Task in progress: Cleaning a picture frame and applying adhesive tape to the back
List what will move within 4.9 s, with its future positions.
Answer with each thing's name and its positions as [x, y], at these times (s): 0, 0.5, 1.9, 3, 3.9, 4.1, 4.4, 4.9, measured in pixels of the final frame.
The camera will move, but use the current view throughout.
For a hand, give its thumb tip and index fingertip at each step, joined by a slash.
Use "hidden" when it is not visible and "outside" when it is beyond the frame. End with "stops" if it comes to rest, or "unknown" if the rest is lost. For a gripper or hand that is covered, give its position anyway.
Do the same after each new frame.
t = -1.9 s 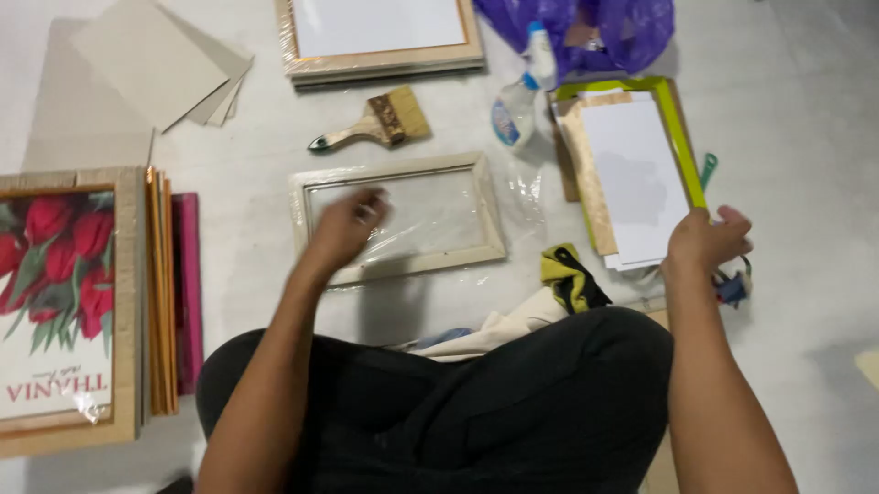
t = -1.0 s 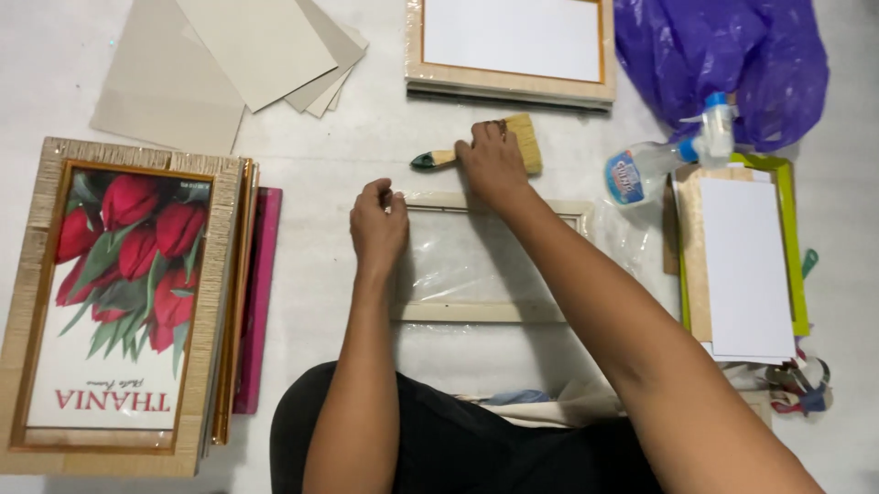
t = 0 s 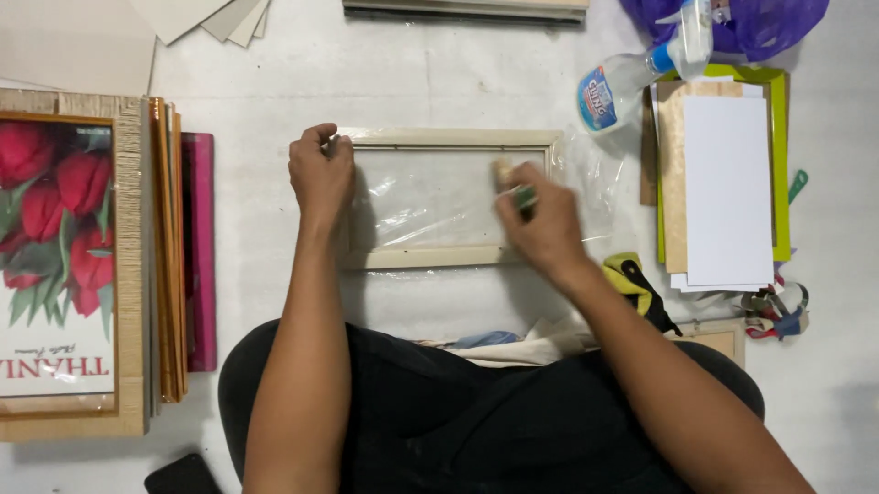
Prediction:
wooden paintbrush with green handle tip: [512, 189] [441, 207] [463, 203] [550, 192] [514, 192] [514, 206] [527, 183] [538, 194]
left hand: [346, 143]/[335, 133] [345, 143]/[331, 134] [340, 124]/[334, 137] [348, 129]/[336, 138] [465, 226]/[454, 153] [489, 249]/[491, 200] [537, 199]/[513, 150] [537, 213]/[528, 211]
right hand: [504, 200]/[504, 188] [453, 216]/[438, 201] [488, 193]/[487, 184] [540, 193]/[541, 191] [505, 189]/[507, 184] [487, 200]/[497, 203] [537, 143]/[536, 133] [548, 140]/[541, 140]

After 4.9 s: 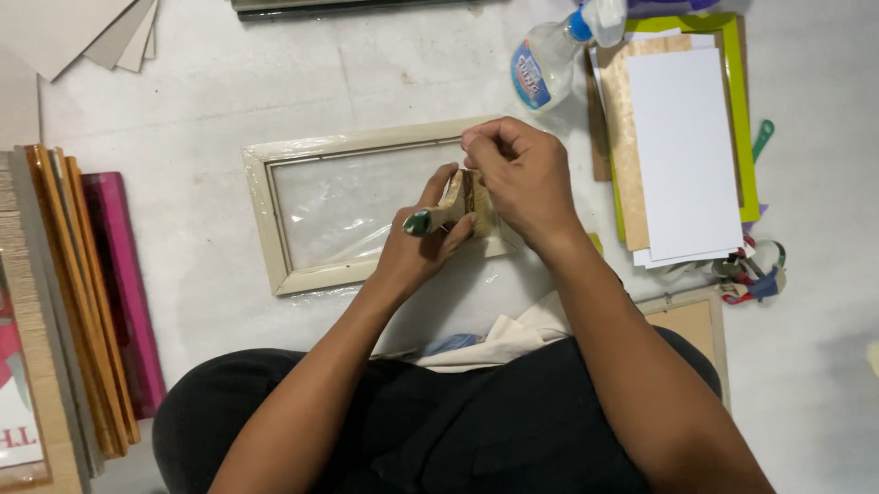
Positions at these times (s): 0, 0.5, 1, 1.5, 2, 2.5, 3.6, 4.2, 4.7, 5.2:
wooden paintbrush with green handle tip: [455, 209] [383, 174] [420, 178] [447, 192] [420, 200] [379, 218] [290, 225] [283, 220] [426, 223] [485, 173]
left hand: [471, 219]/[466, 215] [404, 193]/[374, 141] [436, 187]/[422, 141] [445, 216]/[435, 181] [266, 171]/[215, 142] [256, 153]/[225, 142] [213, 133]/[192, 145] [222, 135]/[203, 142] [251, 148]/[225, 148] [259, 163]/[224, 155]
right hand: [469, 142]/[463, 141] [465, 184]/[434, 152] [504, 157]/[475, 131] [395, 196]/[407, 160] [405, 213]/[402, 193] [383, 222]/[366, 197] [274, 221]/[275, 216] [278, 222]/[271, 203] [427, 218]/[417, 191] [475, 175]/[474, 155]

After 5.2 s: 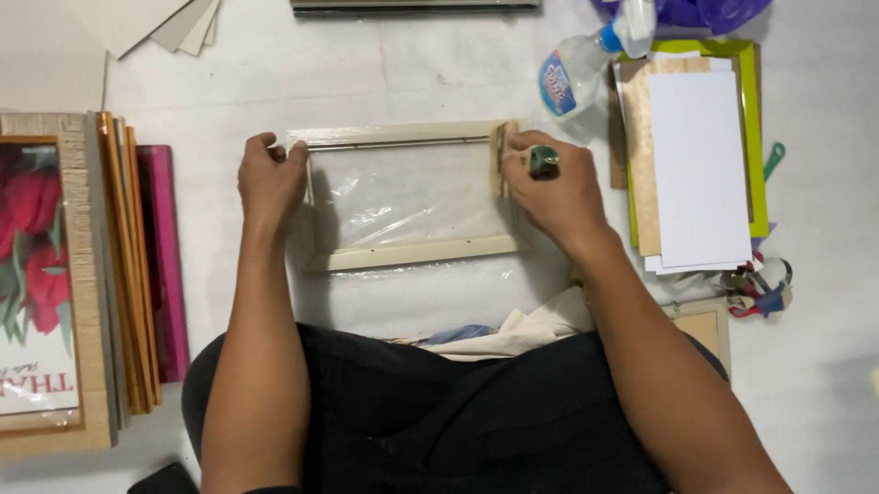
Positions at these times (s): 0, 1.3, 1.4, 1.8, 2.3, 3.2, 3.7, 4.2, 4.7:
wooden paintbrush with green handle tip: [516, 161] [441, 202] [467, 193] [451, 199] [460, 179] [341, 212] [370, 253] [401, 223] [440, 191]
left hand: [304, 148]/[271, 140] [300, 140]/[268, 138] [300, 140]/[268, 137] [302, 141]/[268, 135] [298, 137]/[266, 133] [269, 118]/[247, 124] [264, 120]/[251, 120] [288, 124]/[259, 127] [293, 123]/[265, 126]
right hand: [508, 162]/[508, 145] [436, 205]/[426, 188] [456, 187]/[456, 177] [451, 196]/[446, 187] [456, 183]/[453, 160] [370, 244]/[319, 212] [387, 278]/[354, 258] [406, 239]/[391, 220] [442, 192]/[435, 178]

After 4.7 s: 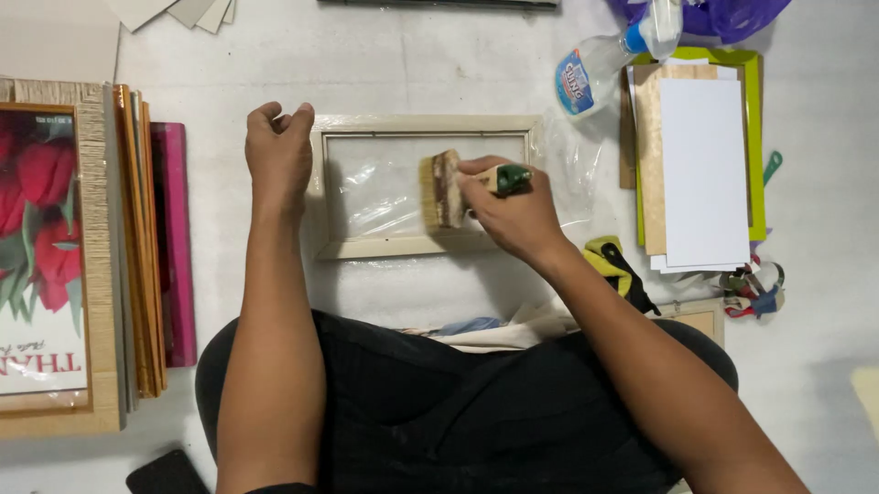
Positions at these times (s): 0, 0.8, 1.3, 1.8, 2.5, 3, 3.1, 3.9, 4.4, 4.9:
wooden paintbrush with green handle tip: [464, 185] [494, 191] [472, 192] [482, 194] [477, 193] [470, 198] [499, 184] [472, 188] [465, 194] [483, 193]
right hand: [467, 186]/[458, 172] [482, 207]/[487, 201] [470, 208]/[464, 194] [474, 207]/[474, 193] [475, 202]/[467, 190] [472, 198]/[464, 183] [493, 195]/[493, 186] [468, 201]/[460, 181] [464, 206]/[455, 187] [474, 201]/[471, 188]

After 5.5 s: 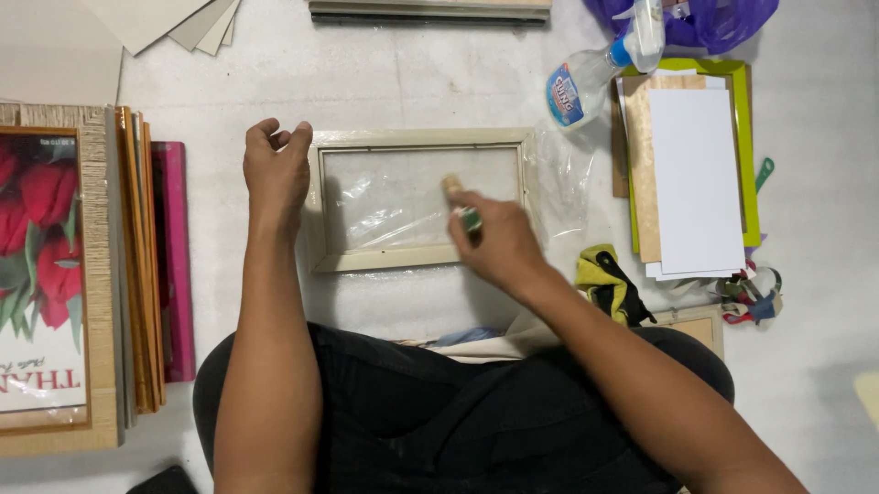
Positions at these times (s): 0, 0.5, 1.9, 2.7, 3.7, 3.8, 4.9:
wooden paintbrush with green handle tip: [461, 207] [456, 214] [462, 207] [451, 196] [430, 188] [481, 185] [429, 196]
left hand: [306, 127]/[272, 127] [307, 128]/[273, 127] [310, 132]/[276, 124] [468, 221]/[455, 169] [472, 205]/[443, 184] [510, 201]/[489, 186] [492, 187]/[448, 184]
right hand: [455, 218]/[445, 201] [451, 224]/[441, 212] [455, 222]/[450, 208] [453, 238]/[443, 198] [595, 127]/[594, 122] [607, 126]/[605, 122] [469, 256]/[457, 182]

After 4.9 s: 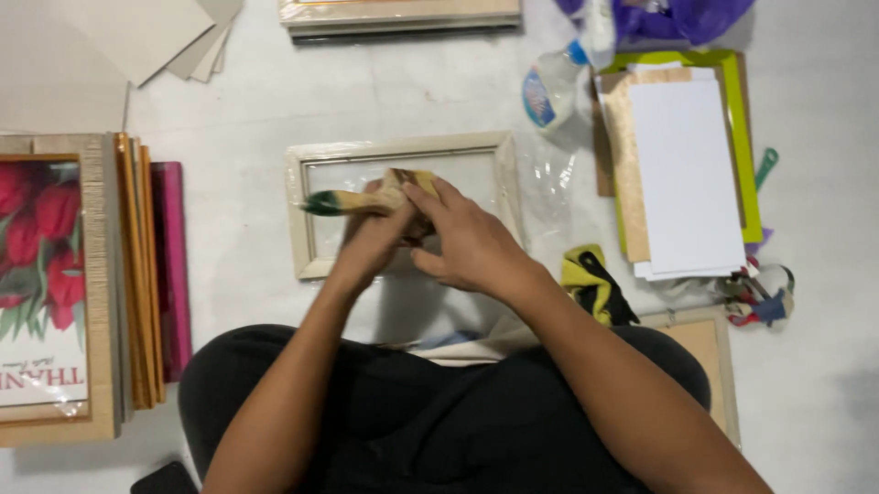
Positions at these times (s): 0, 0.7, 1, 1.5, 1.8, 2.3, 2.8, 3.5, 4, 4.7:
wooden paintbrush with green handle tip: [382, 199] [448, 187] [396, 209] [339, 256] [335, 207] [338, 257] [464, 194] [391, 220] [423, 209] [434, 197]
left hand: [435, 188]/[408, 188] [189, 131]/[202, 138] [185, 138]/[209, 136] [196, 142]/[217, 140] [205, 141]/[226, 139] [221, 141]/[240, 140] [247, 143]/[252, 146] [270, 145]/[269, 148] [277, 144]/[273, 146] [280, 145]/[276, 147]
right hand: [419, 255]/[409, 185] [438, 207]/[453, 199] [396, 231]/[389, 202] [348, 260]/[322, 244] [348, 215]/[318, 192] [339, 269]/[321, 255] [449, 212]/[454, 178] [377, 221]/[367, 196] [421, 232]/[405, 190] [436, 215]/[423, 174]

